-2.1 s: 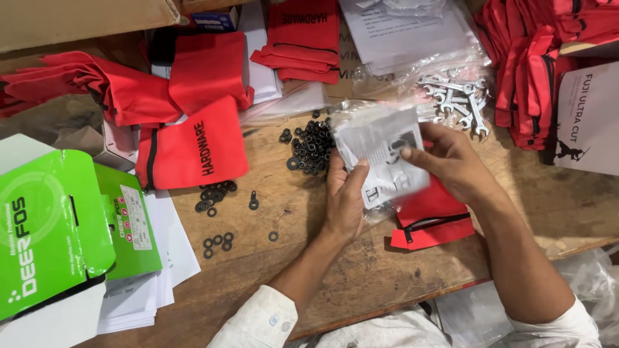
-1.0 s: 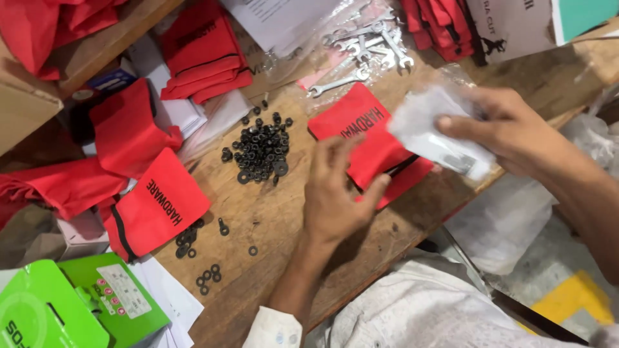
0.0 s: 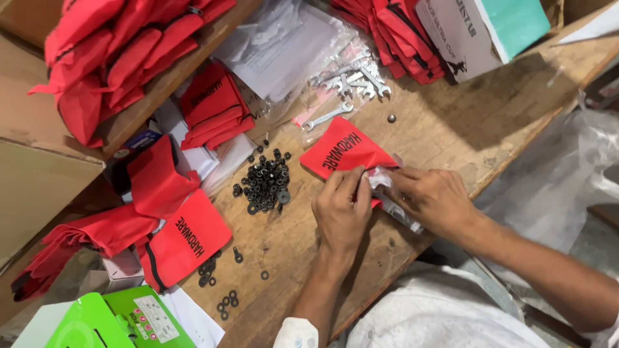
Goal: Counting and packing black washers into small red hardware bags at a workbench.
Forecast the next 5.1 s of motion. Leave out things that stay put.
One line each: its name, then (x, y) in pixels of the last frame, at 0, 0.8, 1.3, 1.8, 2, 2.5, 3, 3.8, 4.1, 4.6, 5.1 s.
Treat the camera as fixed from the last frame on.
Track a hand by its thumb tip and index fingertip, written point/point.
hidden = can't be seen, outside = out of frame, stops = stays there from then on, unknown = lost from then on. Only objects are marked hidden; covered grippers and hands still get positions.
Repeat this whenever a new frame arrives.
clear plastic packet with instruction sheet: (392, 195) (388, 190) (387, 193) (384, 181) (385, 184) (383, 183) hidden hidden hidden hidden hidden
red HARDWARE zipper bag: (346, 158) (345, 155) (334, 159) (326, 167) (322, 165) (333, 174) (339, 172) (345, 180) (343, 183) (330, 180) (330, 186)
left hand: (364, 175)/(362, 166) (361, 174)/(358, 166) (364, 195)/(361, 173) (373, 190)/(360, 166) (362, 182)/(354, 161) (372, 181)/(372, 167) (374, 186)/(375, 169) (382, 196)/(362, 155) (376, 206)/(363, 160) (363, 229)/(342, 204) (352, 233)/(341, 210)
right hand: (390, 193)/(388, 177) (387, 196)/(380, 176) (387, 188)/(385, 171) (391, 183)/(402, 147) (403, 191)/(409, 158) (391, 183)/(385, 169) (387, 190)/(380, 179) (409, 198)/(391, 186) (408, 196)/(386, 187) (380, 222)/(366, 211) (392, 176)/(373, 163)

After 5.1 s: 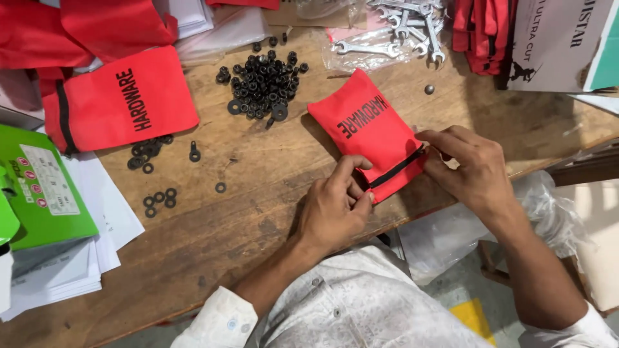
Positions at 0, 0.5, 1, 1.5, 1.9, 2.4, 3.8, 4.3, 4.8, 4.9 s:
red HARDWARE zipper bag: (369, 133) (359, 132) (366, 130) (361, 133) (367, 133) (366, 131) outside hidden hidden hidden
left hand: (369, 194)/(368, 165) (395, 185)/(399, 164) (393, 183)/(396, 161) (388, 180)/(387, 170) (390, 184)/(404, 172) (399, 185)/(391, 167) (387, 152)/(368, 127) (389, 159)/(379, 131) (387, 156)/(389, 132) (383, 162)/(385, 148)
right hand: (432, 155)/(424, 133) (418, 180)/(413, 150) (422, 174)/(431, 165) (409, 186)/(411, 154) (403, 197)/(407, 167) (420, 178)/(420, 166) (528, 21)/outside unknown

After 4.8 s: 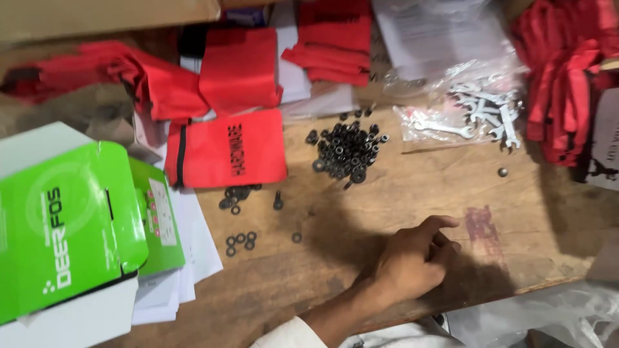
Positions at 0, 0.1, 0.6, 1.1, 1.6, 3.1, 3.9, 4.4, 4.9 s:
few black nuts: hidden hidden hidden hidden (305, 200) hidden (284, 187) hidden hidden
left hand: (448, 250)/(449, 225) (443, 254)/(443, 238) (376, 217)/(378, 205) (345, 185)/(339, 171) (301, 183)/(311, 169) (310, 170)/(307, 166) (302, 174)/(309, 164) (334, 187)/(325, 177) (298, 178)/(305, 179)
right hand: (404, 75)/(384, 27) (390, 108)/(369, 66) (376, 148)/(361, 132) (383, 146)/(374, 135) (384, 135)/(373, 126) (366, 160)/(362, 156) (379, 134)/(371, 139) (363, 163)/(358, 157) (386, 131)/(379, 140)

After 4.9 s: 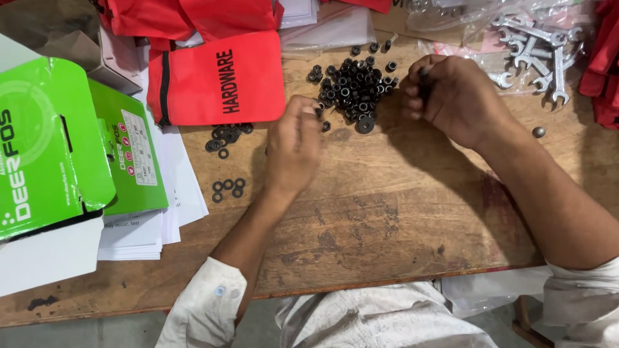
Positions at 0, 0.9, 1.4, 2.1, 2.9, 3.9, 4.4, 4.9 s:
handful of black nuts and washers: (425, 85) (438, 79) (446, 75) (427, 102) (419, 110) (415, 113) (423, 108) (418, 113)
few black nuts: hidden hidden hidden (306, 135) (327, 137) stops
left hand: (313, 117)/(322, 120) (328, 118)/(326, 104) (335, 138)/(320, 119) (293, 123)/(312, 121) (304, 124)/(342, 100) (307, 124)/(344, 101) (317, 135)/(340, 93) (318, 140)/(338, 95)
right hand: (430, 70)/(418, 80) (407, 89)/(398, 81) (442, 61)/(435, 62) (465, 56)/(401, 70) (426, 135)/(390, 77) (424, 96)/(393, 73) (437, 89)/(397, 71) (428, 127)/(393, 72)

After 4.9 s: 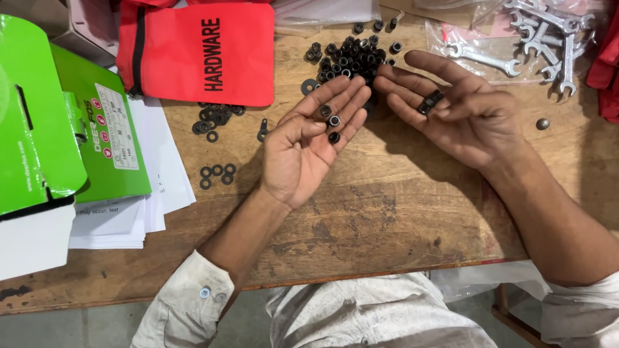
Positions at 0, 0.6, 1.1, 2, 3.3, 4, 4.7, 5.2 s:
handful of black nuts and washers: (430, 102) (428, 97) (426, 101) (430, 101) (429, 103) (429, 103) (430, 104) (361, 136)
left hand: (322, 127)/(345, 78) (320, 126)/(346, 78) (323, 128)/(349, 80) (331, 141)/(350, 79) (325, 130)/(345, 79) (321, 127)/(344, 81) (309, 97)/(342, 80) (335, 116)/(366, 102)
right hand: (441, 117)/(405, 56) (472, 51)/(401, 62) (442, 87)/(406, 61) (430, 118)/(402, 62) (426, 123)/(401, 65) (439, 96)/(403, 66) (467, 63)/(399, 68) (406, 119)/(350, 106)

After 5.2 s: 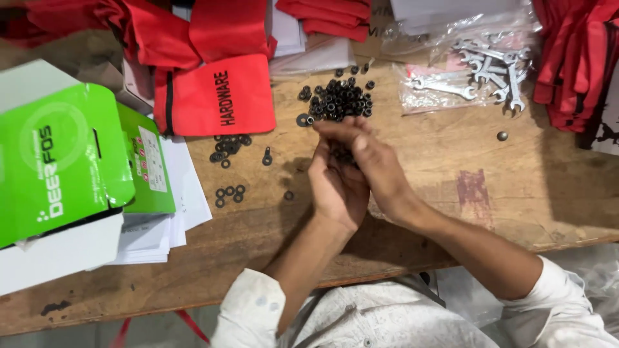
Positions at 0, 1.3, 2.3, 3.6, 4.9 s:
red HARDWARE zipper bag: hidden outside (429, 162) (512, 175) (494, 171)
handful of black nuts and washers: (342, 153) (415, 168) (543, 220) (496, 199) hidden
left hand: (321, 140)/(346, 126) (351, 22)/outside (433, 211)/(438, 192) (495, 194)/(500, 186) (467, 166)/(471, 156)
right hand: (370, 132)/(330, 129) (434, 148)/(405, 139) (566, 205)/(544, 191) (561, 177)/(496, 158) outside

